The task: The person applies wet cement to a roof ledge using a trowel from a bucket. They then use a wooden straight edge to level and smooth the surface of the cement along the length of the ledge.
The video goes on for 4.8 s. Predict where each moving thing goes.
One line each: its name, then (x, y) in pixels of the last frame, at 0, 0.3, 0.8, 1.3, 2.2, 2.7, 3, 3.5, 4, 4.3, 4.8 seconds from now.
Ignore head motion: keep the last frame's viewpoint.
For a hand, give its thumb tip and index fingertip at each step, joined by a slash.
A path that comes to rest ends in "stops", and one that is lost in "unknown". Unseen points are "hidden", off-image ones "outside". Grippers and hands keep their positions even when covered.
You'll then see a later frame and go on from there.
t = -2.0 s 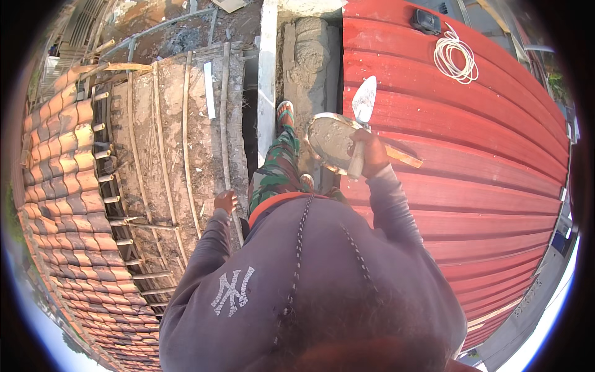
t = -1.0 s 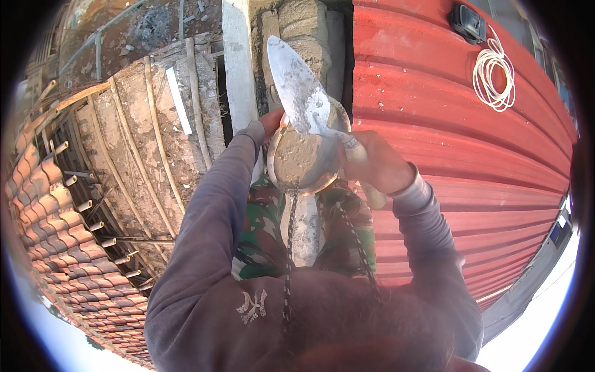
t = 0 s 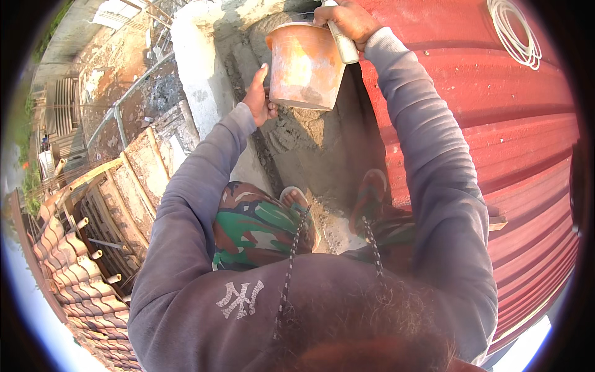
orange plastic bucket: (305, 65) (295, 82) (272, 75) (280, 74) (261, 56) (268, 46) (257, 44) (275, 92) (247, 51) (248, 63) (247, 68)
metal trowel with pale handle: (337, 23) (302, 22) (289, 18) (317, 13) (328, 24) (344, 23) (358, 14) (253, 60) (341, 53) (313, 10) (296, 62)
left hand: (263, 64)/(287, 90) (259, 87)/(292, 110) (229, 95)/(270, 109) (246, 90)/(261, 99) (217, 57)/(212, 52) (221, 34)/(214, 27) (196, 55)/(188, 41) (222, 64)/(261, 77) (237, 85)/(216, 57) (237, 96)/(214, 55) (216, 105)/(199, 66)
right hand: (318, 18)/(316, 18) (280, 19)/(281, 16) (272, 14)/(278, 14) (302, 13)/(307, 15) (308, 17)/(310, 16) (327, 20)/(328, 19) (339, 16)/(338, 17) (278, 116)/(284, 101) (346, 106)/(362, 76) (358, 57)/(344, 25) (297, 79)/(309, 79)

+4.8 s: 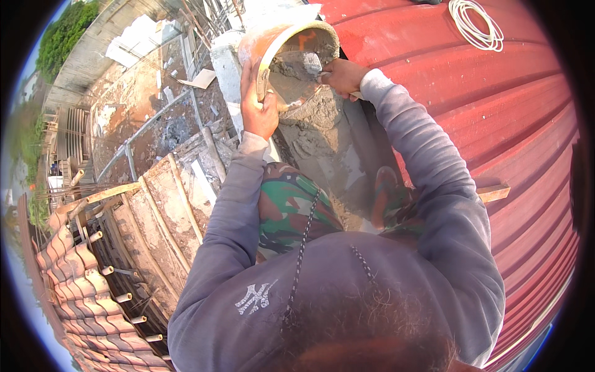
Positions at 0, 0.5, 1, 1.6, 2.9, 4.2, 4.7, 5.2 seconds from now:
orange plastic bucket: (293, 65) (265, 68) (211, 57) (214, 64) stops
metal trowel with pale handle: (318, 71) (299, 94) (335, 69) (317, 115) (327, 74) (344, 56) (282, 71) (324, 84)
left hand: (266, 93)/(259, 63) (250, 100)/(238, 83) (212, 72)/(214, 75) (250, 104)/(217, 110) (259, 105)/(224, 109) stops
right hand: (321, 81)/(327, 83) (314, 99)/(308, 107) (339, 68)/(333, 75) (328, 118)/(337, 121) (330, 76)/(328, 86) (337, 64)/(347, 66) (283, 86)/(289, 83) (320, 100)/(329, 97)

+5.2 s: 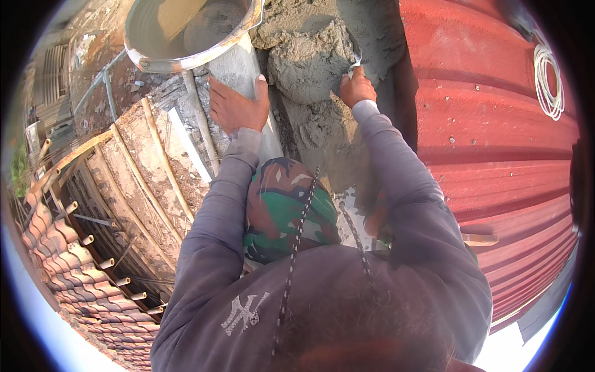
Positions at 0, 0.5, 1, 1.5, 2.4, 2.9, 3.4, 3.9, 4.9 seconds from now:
metal trowel with pale handle: (356, 58) (318, 83) (321, 75) (345, 105) (394, 74) (296, 25) (300, 26) (287, 43) (369, 19)
left hand: (261, 82)/(209, 81) (249, 83)/(207, 81) stops
right hand: (345, 78)/(357, 74) (336, 108)/(337, 94) (346, 90)/(340, 81) (346, 132)/(353, 123) (381, 87)/(391, 86) (293, 53)/(303, 46) (303, 44)/(312, 45) (293, 57)/(300, 58) (361, 21)/(359, 29)

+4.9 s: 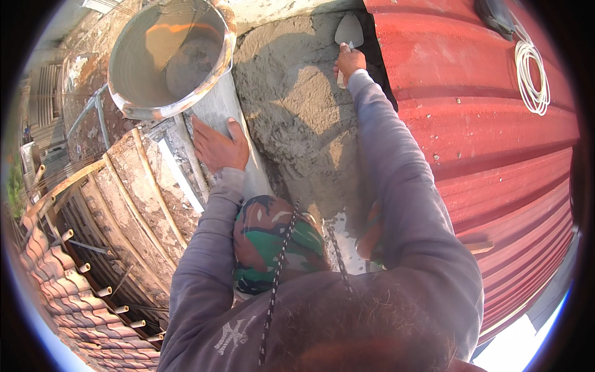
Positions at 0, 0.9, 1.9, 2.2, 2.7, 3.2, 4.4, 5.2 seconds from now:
metal trowel with pale handle: (349, 42) (350, 70) (370, 125) (369, 71) (378, 145) (356, 154) (275, 77) (272, 175)
right hand: (341, 44)/(339, 53) (354, 64)/(348, 66) (371, 115)/(363, 120) (369, 68)/(363, 74) (376, 151)/(373, 156) (356, 175)/(364, 169) (297, 94)/(297, 83) (279, 180)/(282, 181)

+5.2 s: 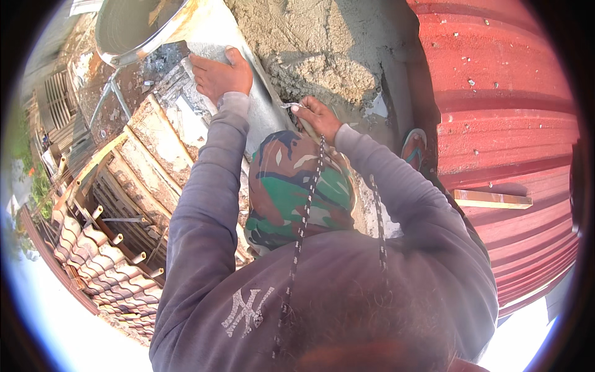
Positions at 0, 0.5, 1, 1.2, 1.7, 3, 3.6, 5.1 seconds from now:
metal trowel with pale handle: (288, 105) (303, 100) (289, 87) (305, 72) (353, 104) (308, 84) (311, 79) outside
right hand: (296, 109)/(301, 112) (318, 111)/(322, 112) (305, 98)/(307, 104) (309, 85)/(307, 94) (361, 122)/(356, 131) (321, 105)/(325, 95) (334, 85)/(338, 77) outside

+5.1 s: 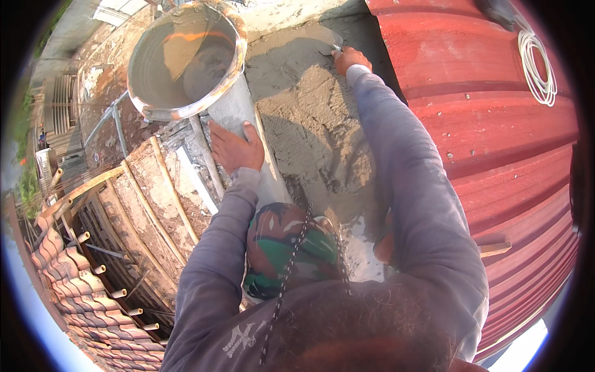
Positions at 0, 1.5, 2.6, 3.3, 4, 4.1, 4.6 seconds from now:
metal trowel with pale handle: (327, 46) (380, 129) (390, 152) (390, 148) (391, 112) (388, 113) (304, 102)
right hand: (335, 52)/(345, 52) (380, 124)/(374, 126) (382, 171)/(390, 169) (389, 155)/(384, 160) (385, 122)/(389, 125) (386, 118)/(384, 126) (315, 110)/(325, 113)

